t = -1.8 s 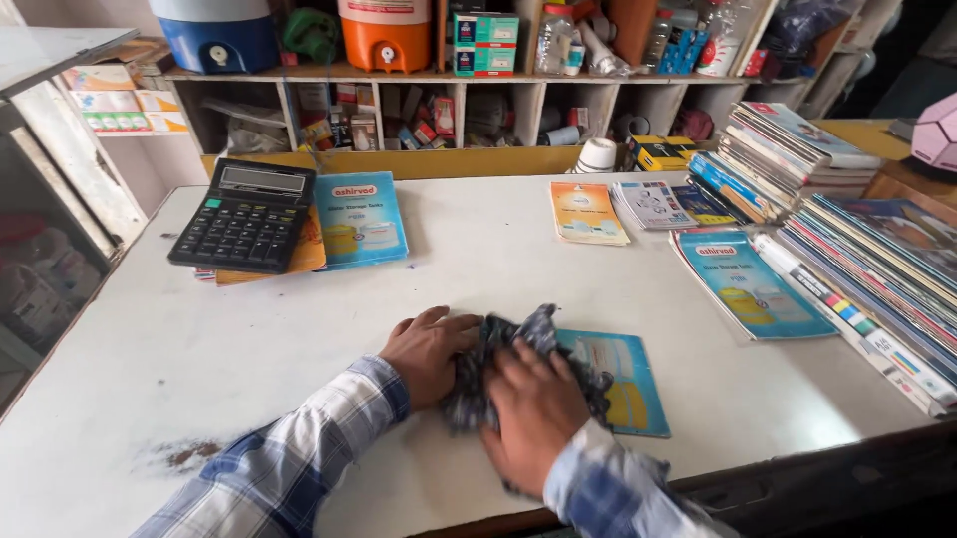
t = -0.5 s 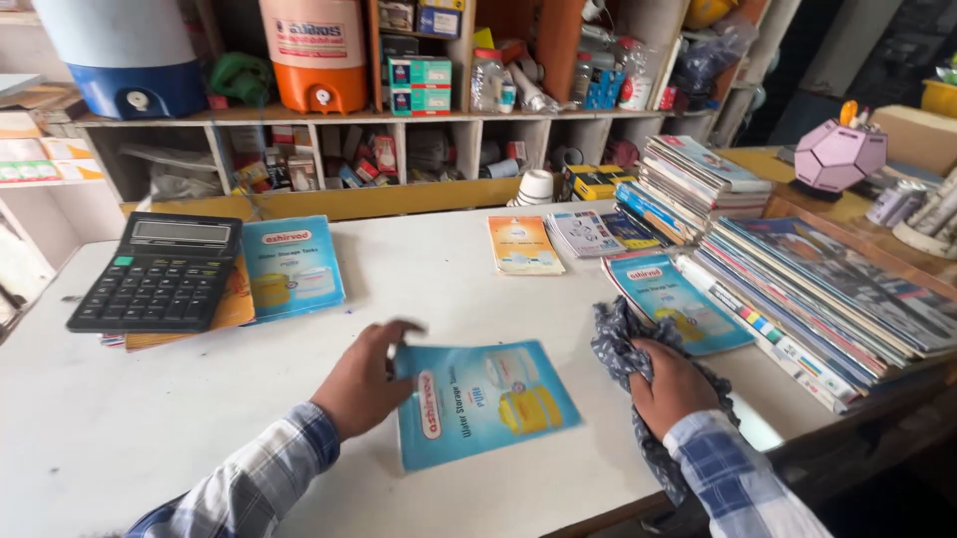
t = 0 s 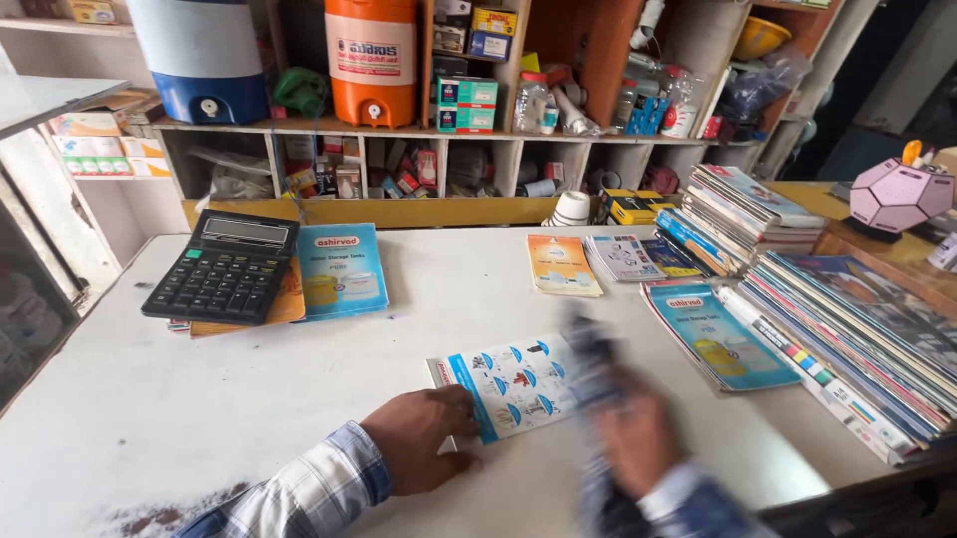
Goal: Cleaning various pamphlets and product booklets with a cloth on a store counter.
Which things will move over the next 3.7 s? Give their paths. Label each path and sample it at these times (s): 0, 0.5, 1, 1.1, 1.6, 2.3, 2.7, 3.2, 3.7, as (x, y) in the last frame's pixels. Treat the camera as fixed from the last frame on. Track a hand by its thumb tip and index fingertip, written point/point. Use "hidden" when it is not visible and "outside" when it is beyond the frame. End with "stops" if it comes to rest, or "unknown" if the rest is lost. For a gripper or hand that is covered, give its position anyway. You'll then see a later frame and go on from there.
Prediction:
dark patterned cloth: (601, 411) (523, 371) (500, 397) (500, 397) (466, 381) (395, 369) (558, 465) (532, 395) (533, 406)
blue water tank pamphlet: (511, 387) (494, 398) (522, 398) (528, 399) (532, 395) (510, 396) (508, 398) (495, 417) (494, 409)
left hand: (471, 463)/(474, 437) (465, 461)/(471, 450) (451, 448)/(456, 434) (444, 406)/(427, 404) (511, 399)/(494, 359) (455, 422)/(446, 384) (545, 496)/(563, 468) (475, 444)/(451, 386) (473, 443)/(443, 382)
right hand: (602, 415)/(597, 376) (526, 397)/(503, 359) (537, 357)/(516, 317) (574, 339)/(553, 321) (573, 386)/(556, 366) (572, 384)/(556, 366) (576, 377)/(561, 361) (512, 401)/(522, 380) (524, 450)/(513, 409)

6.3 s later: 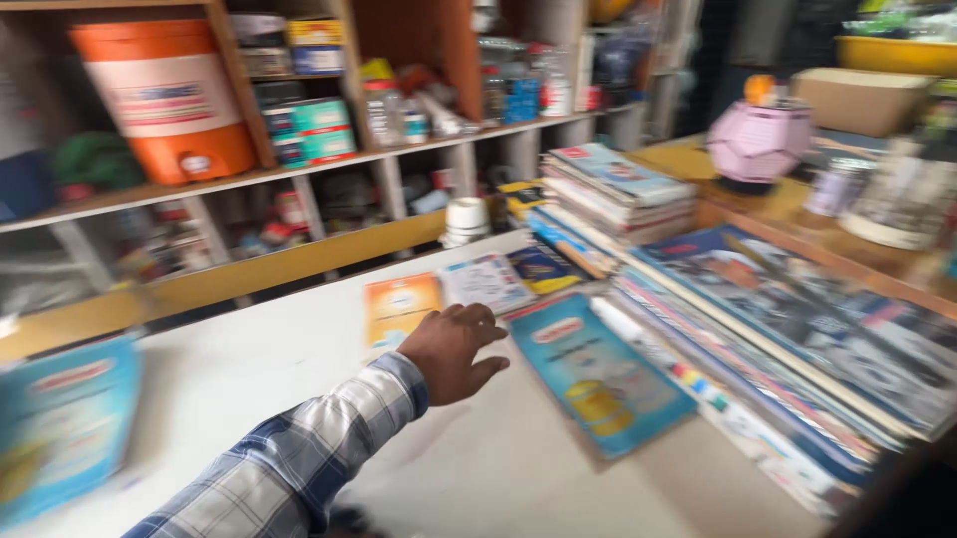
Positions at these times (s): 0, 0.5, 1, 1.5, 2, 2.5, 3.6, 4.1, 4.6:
blue water tank pamphlet: (60, 426) (79, 462) outside outside outside outside outside outside outside
left hand: (493, 367)/(490, 342) outside/(119, 508) outside outside outside outside outside outside outside
right hand: outside (300, 537)/(291, 497) outside/(351, 522) outside outside outside outside outside outside

